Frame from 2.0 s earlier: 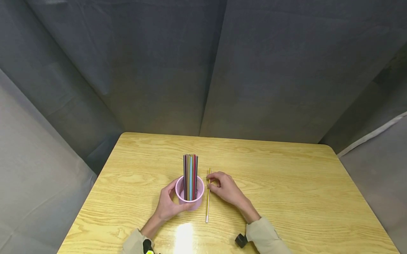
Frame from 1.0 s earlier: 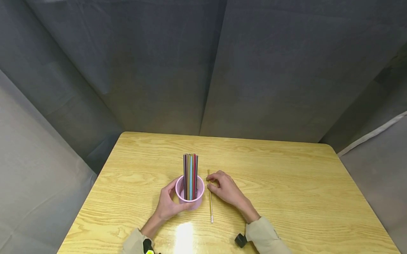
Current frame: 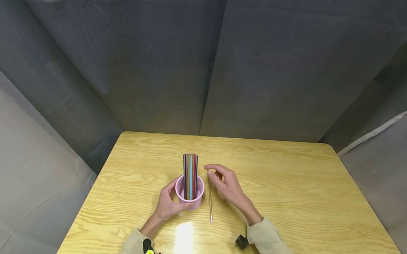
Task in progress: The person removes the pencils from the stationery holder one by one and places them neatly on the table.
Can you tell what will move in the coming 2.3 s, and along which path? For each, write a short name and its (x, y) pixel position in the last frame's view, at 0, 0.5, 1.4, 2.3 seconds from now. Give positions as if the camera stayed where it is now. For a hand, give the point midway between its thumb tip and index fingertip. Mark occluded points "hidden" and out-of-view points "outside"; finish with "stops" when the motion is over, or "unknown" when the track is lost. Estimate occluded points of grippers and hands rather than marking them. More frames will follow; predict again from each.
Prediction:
right hand: (215, 170) (210, 174) (206, 175) unknown

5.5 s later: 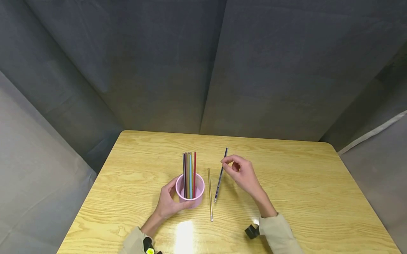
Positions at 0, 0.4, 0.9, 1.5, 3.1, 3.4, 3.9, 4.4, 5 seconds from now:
dark blue pencil: (221, 175) (221, 181) (216, 190) (214, 192) hidden (212, 196) stops
right hand: (231, 164) (229, 169) (224, 176) (221, 178) unknown

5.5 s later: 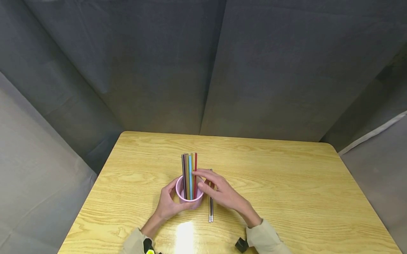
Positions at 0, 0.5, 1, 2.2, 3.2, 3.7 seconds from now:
red pencil: (196, 176) (199, 176) (202, 175) (210, 170) (218, 173) (217, 183)
right hand: (205, 177) (208, 176) (211, 175) (221, 169) (228, 166) (225, 174)

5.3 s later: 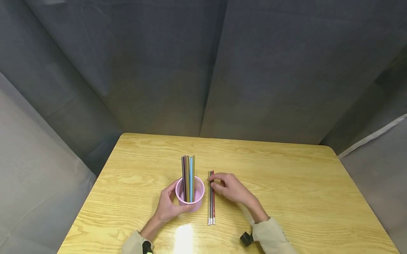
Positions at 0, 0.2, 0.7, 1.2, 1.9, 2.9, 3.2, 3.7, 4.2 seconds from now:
golden brown pencil: (194, 179) (194, 179) (194, 179) (194, 179) (194, 179) (200, 179) (200, 180) (204, 177) (208, 174)

